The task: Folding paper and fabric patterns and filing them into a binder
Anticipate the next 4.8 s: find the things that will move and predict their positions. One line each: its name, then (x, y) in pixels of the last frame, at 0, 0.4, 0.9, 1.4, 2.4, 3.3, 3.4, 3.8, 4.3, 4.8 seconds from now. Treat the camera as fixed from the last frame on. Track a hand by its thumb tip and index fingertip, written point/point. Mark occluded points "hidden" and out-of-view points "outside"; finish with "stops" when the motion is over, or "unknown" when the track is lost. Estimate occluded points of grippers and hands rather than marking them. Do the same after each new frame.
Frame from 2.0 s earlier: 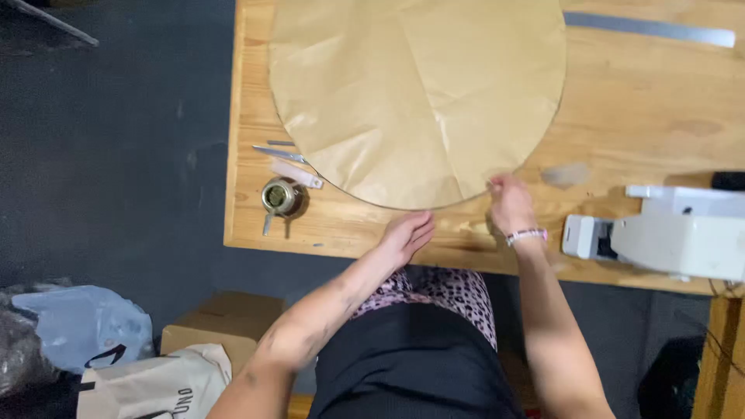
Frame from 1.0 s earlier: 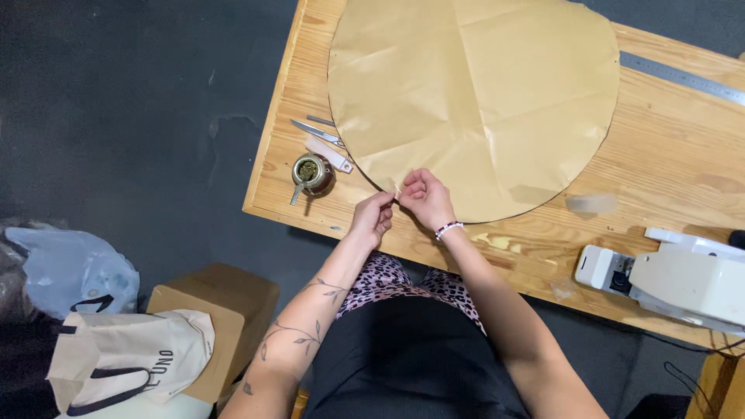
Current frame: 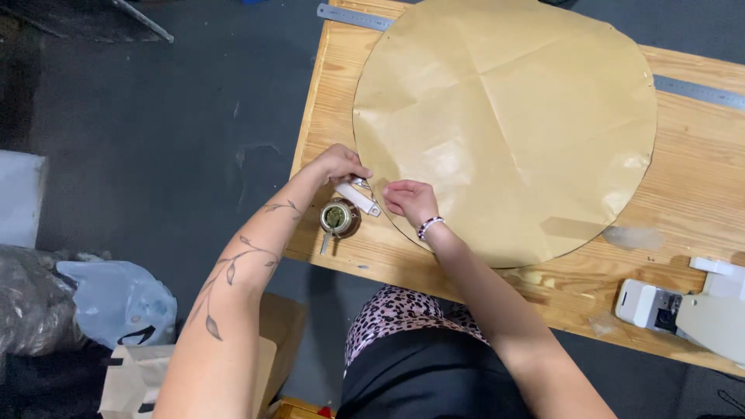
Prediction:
round brown paper pattern with dark fabric backing: (504, 130) (510, 125) (496, 116) (499, 119) (454, 119) stops
left hand: (369, 177)/(359, 173) (375, 175)/(365, 168) (366, 123)/(357, 131) (367, 110)/(362, 112) (330, 113)/(329, 115) (324, 117)/(324, 121) (326, 118)/(326, 122) (329, 116)/(329, 120) (325, 116)/(323, 122) (336, 113)/(328, 113)
right hand: (383, 192)/(387, 186) (379, 187)/(387, 180) (397, 174)/(400, 169) (364, 113)/(371, 117) (673, 249)/(666, 246) (659, 257)/(653, 253) (660, 257)/(653, 254) (667, 252)/(659, 249) (624, 272)/(620, 266) (639, 261)/(630, 258)

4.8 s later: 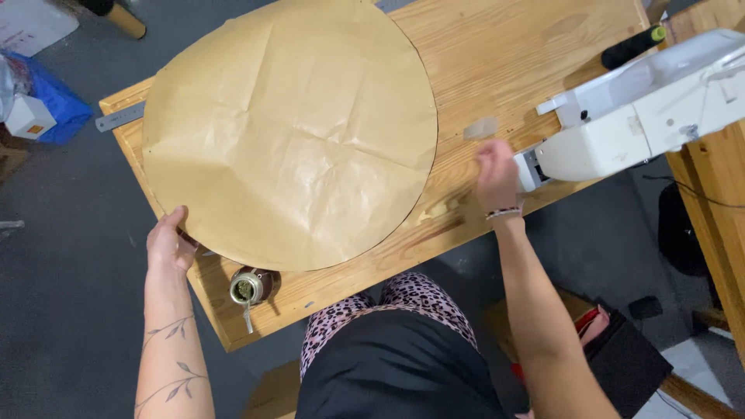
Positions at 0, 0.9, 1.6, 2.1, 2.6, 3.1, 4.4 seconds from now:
round brown paper pattern with dark fabric backing: (291, 130) (294, 135) (292, 135) (301, 133) (312, 125) (261, 128) (325, 126)
left hand: (181, 204)/(177, 207) (188, 209)/(176, 213) (188, 210)/(182, 207) (217, 194)/(209, 195) (223, 204)/(216, 202) (219, 218)/(219, 224) (315, 257)/(322, 255)
right hand: (485, 151)/(479, 152) (501, 118)/(508, 118) (498, 117)/(501, 113) (493, 111)/(510, 89) (442, 168)/(475, 156) (413, 183)/(406, 187) (325, 269)/(317, 257)

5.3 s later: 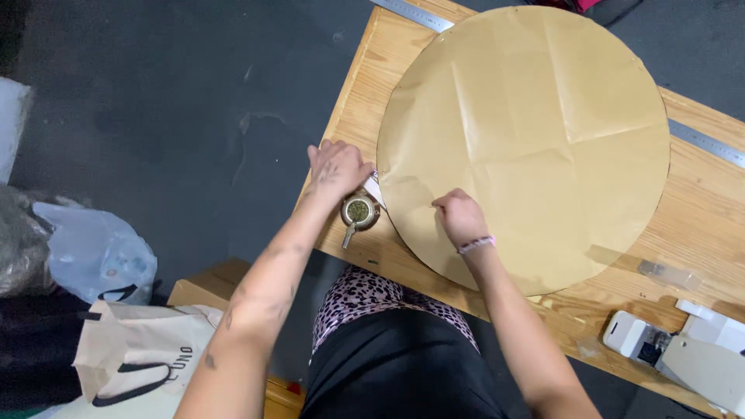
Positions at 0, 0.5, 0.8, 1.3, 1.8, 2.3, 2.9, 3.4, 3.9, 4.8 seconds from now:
round brown paper pattern with dark fabric backing: (523, 149) (527, 141) (529, 139) (525, 141) (520, 150) (531, 150) (532, 147) (529, 155) (533, 154) (529, 170)
left hand: (373, 167)/(360, 172) (389, 178)/(383, 165) (393, 174)/(382, 153) (390, 172)/(381, 158) (386, 172)/(377, 163) (400, 172)/(392, 163) (396, 180)/(392, 160) (409, 91)/(395, 81) (418, 103)/(418, 92) (450, 73)/(456, 62)
right hand: (438, 209)/(434, 205) (409, 185)/(409, 174) (401, 166)/(403, 155) (479, 176)/(482, 168) (479, 219)/(488, 207) (434, 184)/(430, 184) (414, 167)/(414, 153) (424, 116)/(430, 103) (422, 96)/(423, 84) (464, 65)/(478, 52)

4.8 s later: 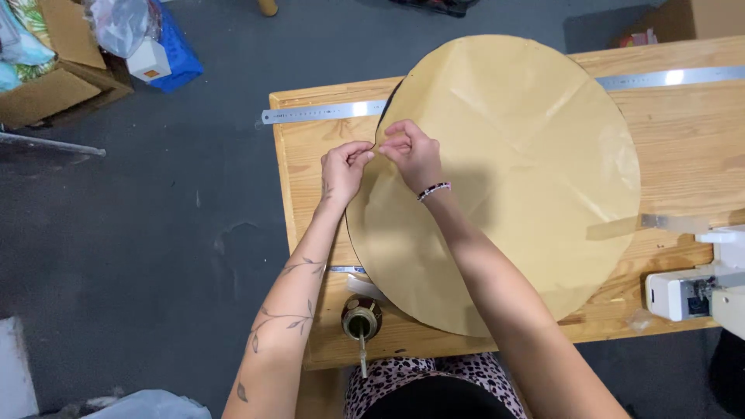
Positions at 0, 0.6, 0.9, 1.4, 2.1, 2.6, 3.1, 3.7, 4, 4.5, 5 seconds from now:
round brown paper pattern with dark fabric backing: (494, 186) (494, 195) (491, 200) (496, 204) (492, 203) (492, 203) (492, 203) (487, 199) (490, 199) (495, 198) (503, 203)
left hand: (373, 154)/(373, 144) (385, 121)/(360, 108) (405, 109)/(405, 99) (412, 138)/(423, 137) (531, 228)/(531, 225) (576, 218)/(571, 206) (466, 97)/(470, 94) (459, 75)/(445, 50) (460, 63)/(449, 50) (466, 55)/(463, 51) (539, 130)/(540, 119)
right hand: (381, 149)/(387, 133) (414, 147)/(422, 137) (420, 124)/(429, 116) (426, 136)/(432, 124) (534, 224)/(544, 207) (741, 233)/(740, 232) (724, 227)/(725, 232) (742, 236)/(736, 240) (740, 231)/(738, 233) outside (632, 259)/(635, 256)

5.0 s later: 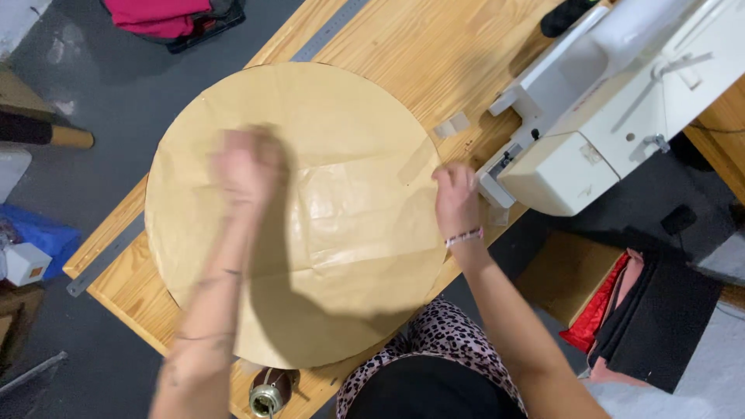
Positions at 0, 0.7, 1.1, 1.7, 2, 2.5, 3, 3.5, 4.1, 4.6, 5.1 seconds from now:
left hand: (269, 144)/(261, 135) (409, 177)/(406, 172) (389, 197)/(386, 190) (389, 206)/(388, 202) (391, 217)/(391, 216) (412, 215)/(410, 205) (403, 214)/(403, 210) (394, 212)/(393, 204) (400, 216)/(401, 215) (384, 230)/(386, 228) (375, 222)/(377, 219)
right hand: (438, 183)/(437, 179) (472, 140)/(468, 147) (445, 175)/(443, 173) (432, 187)/(433, 170) (433, 180)/(437, 176) (422, 205)/(423, 196) (412, 213)/(413, 209) (405, 215)/(405, 207) (458, 142)/(463, 135) (468, 116)/(472, 111) (458, 120)/(466, 109)

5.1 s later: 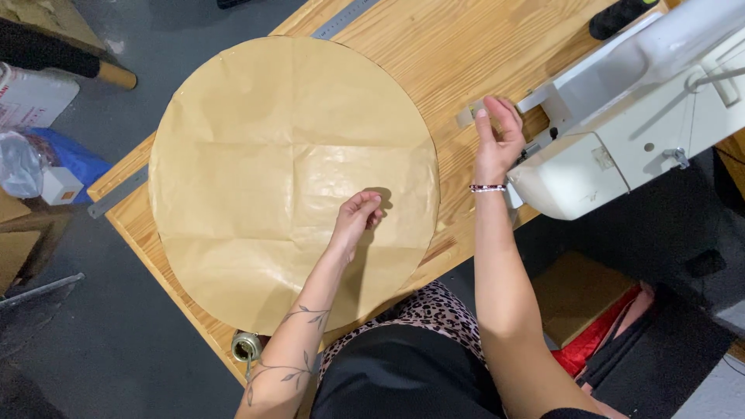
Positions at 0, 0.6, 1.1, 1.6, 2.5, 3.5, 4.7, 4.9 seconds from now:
round brown paper pattern with dark fabric backing: (293, 185) (293, 185) (293, 185) (307, 185) (313, 183) (270, 191) (302, 187) (306, 185)
left hand: (379, 199)/(381, 197) (357, 195)/(356, 190) (191, 115)/(189, 109) (179, 107)/(174, 103) (159, 113)/(161, 111) (267, 176)/(264, 169) (202, 242)/(173, 240) (194, 246)/(163, 242)
right hand: (478, 109)/(488, 99) (399, 131)/(401, 127) (274, 113)/(270, 104) (224, 69)/(216, 56) (241, 54)/(244, 49) (270, 156)/(269, 149) (475, 110)/(478, 108) (471, 111)/(474, 107)

